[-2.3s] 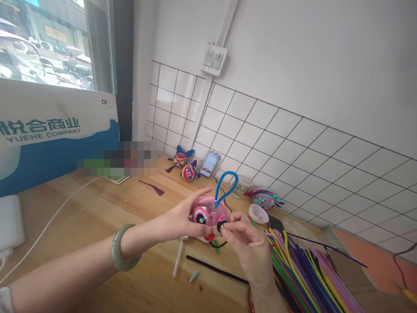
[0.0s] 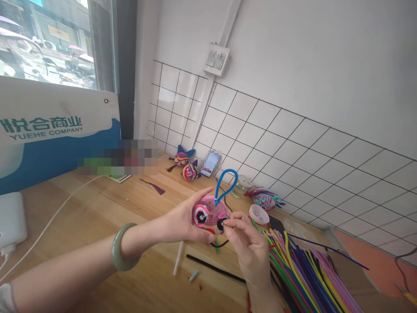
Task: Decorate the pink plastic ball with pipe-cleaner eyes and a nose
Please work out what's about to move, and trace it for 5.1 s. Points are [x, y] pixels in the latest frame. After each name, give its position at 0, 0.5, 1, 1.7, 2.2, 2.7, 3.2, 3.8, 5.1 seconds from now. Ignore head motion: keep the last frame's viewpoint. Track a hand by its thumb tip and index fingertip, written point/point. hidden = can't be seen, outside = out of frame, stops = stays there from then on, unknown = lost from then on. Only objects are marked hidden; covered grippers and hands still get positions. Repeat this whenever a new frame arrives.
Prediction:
pink plastic ball with blue loop: [210, 214] [209, 213] [210, 214] [209, 213] [210, 214] [209, 211] [208, 206] [209, 207] [213, 210]
left hand: [215, 242]/[212, 189] [215, 241]/[214, 189] [214, 240]/[212, 189] [214, 239]/[212, 189] [213, 240]/[211, 190] [213, 236]/[210, 188] [213, 222]/[214, 188] [215, 229]/[208, 182] [218, 235]/[211, 185]
right hand: [227, 228]/[223, 227] [226, 227]/[223, 226] [225, 227]/[222, 226] [227, 227]/[223, 223] [226, 224]/[227, 216] [236, 218]/[232, 217] [229, 216]/[231, 206] [219, 220]/[221, 201] [221, 223]/[222, 198]

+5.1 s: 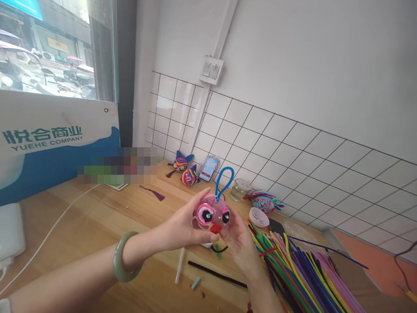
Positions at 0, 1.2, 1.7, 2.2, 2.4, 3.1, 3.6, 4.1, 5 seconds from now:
pink plastic ball with blue loop: [213, 215] [209, 218] [210, 217] [221, 216] [237, 214] [221, 213] [210, 212] [210, 216] [212, 216]
left hand: [219, 239]/[211, 190] [199, 205]/[201, 210] [196, 190]/[196, 196] [175, 175]/[176, 179] [163, 177]/[167, 179] [200, 192]/[205, 183] [211, 236]/[207, 186] [213, 240]/[207, 186] [207, 245]/[211, 191]
right hand: [221, 226]/[221, 202] [208, 233]/[217, 207] [216, 230]/[218, 204] [237, 229]/[231, 201] [255, 225]/[237, 206] [237, 222]/[226, 199] [217, 224]/[220, 202] [228, 221]/[219, 204] [226, 225]/[219, 204]

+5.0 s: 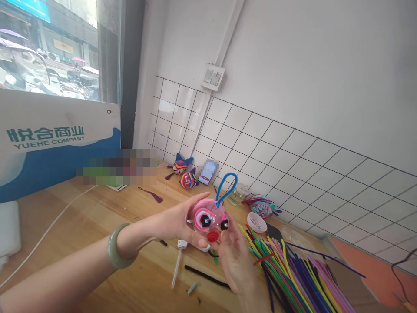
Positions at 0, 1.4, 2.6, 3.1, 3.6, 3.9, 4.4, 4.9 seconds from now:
pink plastic ball with blue loop: [210, 219] [208, 214] [186, 177] [177, 169] [180, 171] [182, 172] [186, 177] [198, 191]
white hot glue gun: [185, 244] [185, 244] [185, 244] [189, 235] [190, 235] [191, 234] [194, 240] [194, 240]
left hand: [204, 248]/[210, 194] [206, 221]/[214, 198] [179, 167]/[193, 168] [167, 156]/[184, 160] [171, 160]/[188, 164] [171, 161]/[186, 163] [178, 168]/[190, 169] [198, 193]/[202, 179]
right hand: [224, 228]/[218, 207] [219, 228]/[217, 205] [231, 219]/[227, 208] [202, 249]/[195, 243] [206, 248]/[200, 243] [208, 248]/[203, 242] [220, 235]/[212, 234] unknown

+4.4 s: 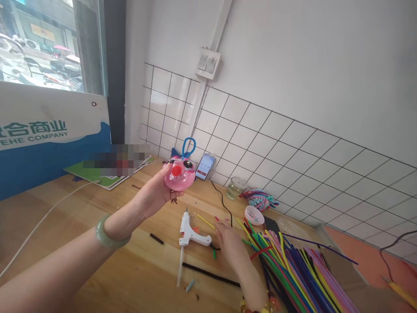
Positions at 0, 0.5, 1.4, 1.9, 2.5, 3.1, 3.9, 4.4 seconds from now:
pink plastic ball with blue loop: [180, 174] [193, 189] [203, 213] [205, 216] [204, 220] [205, 218] [206, 219] [208, 219]
yellow pipe cleaner: [208, 223] [208, 226] hidden [197, 243] hidden hidden hidden hidden
left hand: [171, 164]/[184, 166] [194, 192]/[197, 175] [206, 230]/[208, 191] [201, 211]/[209, 198] [200, 203]/[209, 202] [200, 202]/[208, 201] [201, 204]/[210, 199] [201, 203]/[212, 198]

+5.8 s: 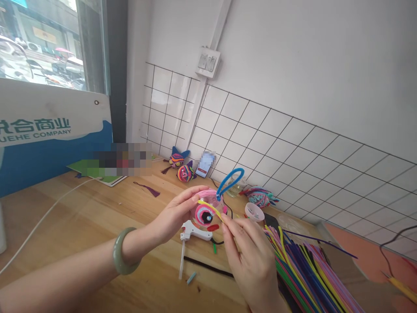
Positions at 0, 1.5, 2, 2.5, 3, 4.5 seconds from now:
right hand: [229, 228]/[221, 217] [226, 228]/[218, 212] [226, 224]/[219, 209] [227, 226]/[219, 216] [227, 225]/[218, 213] [228, 226]/[218, 213]

